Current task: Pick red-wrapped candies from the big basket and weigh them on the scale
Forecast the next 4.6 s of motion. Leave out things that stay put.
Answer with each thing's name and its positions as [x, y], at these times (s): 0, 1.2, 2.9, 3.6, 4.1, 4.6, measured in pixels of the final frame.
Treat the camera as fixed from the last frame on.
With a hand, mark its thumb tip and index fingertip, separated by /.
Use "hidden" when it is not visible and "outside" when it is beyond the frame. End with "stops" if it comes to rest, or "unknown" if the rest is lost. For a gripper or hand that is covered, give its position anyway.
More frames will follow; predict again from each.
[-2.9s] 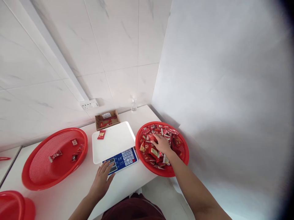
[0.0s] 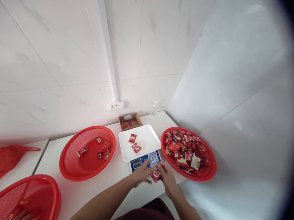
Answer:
red and white candy packet: [156, 175] [156, 159] [138, 167] [126, 147] stops
long red candy packet: hidden hidden hidden [162, 142] [142, 141] [142, 141]
dark red candy packet: hidden hidden hidden [169, 147] [151, 150] [153, 161]
left hand: [154, 165]/[153, 160] [163, 157]/[160, 158] [143, 165]/[141, 165] [130, 150]/[127, 144] [131, 160]/[131, 156] [144, 156]/[145, 158]
right hand: [157, 164]/[156, 164] [190, 139]/[186, 139] unknown

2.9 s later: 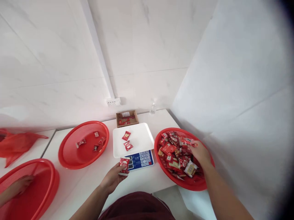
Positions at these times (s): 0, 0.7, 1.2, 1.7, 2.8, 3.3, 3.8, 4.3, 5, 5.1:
red and white candy packet: [124, 165] [118, 143] [118, 144] [118, 144] [118, 144] [118, 144] [118, 144] [118, 144] hidden hidden
long red candy packet: hidden [152, 143] [134, 139] stops
dark red candy packet: hidden [158, 149] [140, 149] [137, 162] [151, 164] [141, 160] [141, 173] [130, 173] [130, 184] [131, 184]
left hand: [126, 164]/[126, 164] [120, 147]/[118, 141] [117, 157]/[119, 154] [127, 155]/[131, 158] unknown

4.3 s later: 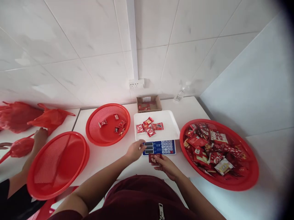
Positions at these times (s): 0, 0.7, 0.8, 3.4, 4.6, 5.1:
red plastic mesh basket: [58, 165] [58, 165] [58, 165] [98, 149] [104, 145] [104, 145]
dark red candy packet: [155, 158] [156, 169] [156, 169] [168, 154] [152, 133] [142, 117]
left hand: [146, 146]/[147, 142] [154, 129]/[155, 123] [153, 128]/[154, 123] [127, 130]/[121, 125] [116, 137]/[120, 131] [134, 138]/[134, 132]
right hand: [153, 155]/[152, 157] [156, 164]/[153, 166] [156, 164]/[154, 166] [163, 150]/[165, 151] [156, 130]/[156, 128] [191, 143]/[195, 135]

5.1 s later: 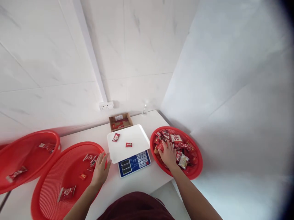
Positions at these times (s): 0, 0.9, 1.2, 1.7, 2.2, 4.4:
red candy with white label: hidden hidden [181, 146] [147, 157] [138, 137] [138, 137]
left hand: [109, 160]/[109, 154] [132, 165]/[131, 160] [153, 160]/[148, 152] [134, 155]/[132, 155] [130, 149]/[125, 139] [127, 169]/[126, 159]
right hand: [159, 150]/[161, 142] [177, 142]/[176, 142] [162, 145]/[161, 147] [139, 154]/[138, 151] [136, 149]/[136, 143] unknown

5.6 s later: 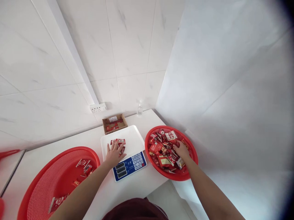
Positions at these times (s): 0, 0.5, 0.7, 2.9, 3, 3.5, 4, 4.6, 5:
left hand: [125, 154]/[124, 143] [117, 172]/[114, 159] [116, 172]/[113, 160] [121, 170]/[121, 161] [121, 172]/[121, 164] [118, 176]/[119, 167] [118, 176]/[118, 167] [122, 176]/[122, 167] [122, 176]/[122, 167]

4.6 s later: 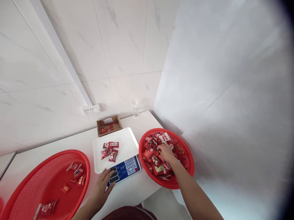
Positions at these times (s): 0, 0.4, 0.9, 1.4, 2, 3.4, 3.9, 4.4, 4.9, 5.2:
red plastic mesh basket: outside outside outside outside outside outside [27, 174] [53, 169] [62, 165] [62, 165]
red plastic mesh basket: [46, 190] [46, 190] [46, 190] [46, 190] [46, 190] [46, 190] outside hidden hidden hidden
left hand: [112, 182]/[113, 172] [113, 183]/[114, 173] [113, 180]/[115, 171] [114, 165]/[113, 162] [119, 155]/[119, 147] outside outside/[15, 203] [29, 189]/[19, 184] [71, 161]/[66, 153] [117, 160]/[114, 146]
right hand: [161, 150]/[156, 150] [162, 152]/[155, 150] [158, 146]/[158, 148] [122, 174]/[123, 172] [131, 182]/[131, 180] [133, 177]/[133, 174] [131, 180]/[131, 178] [129, 181]/[130, 179] stops

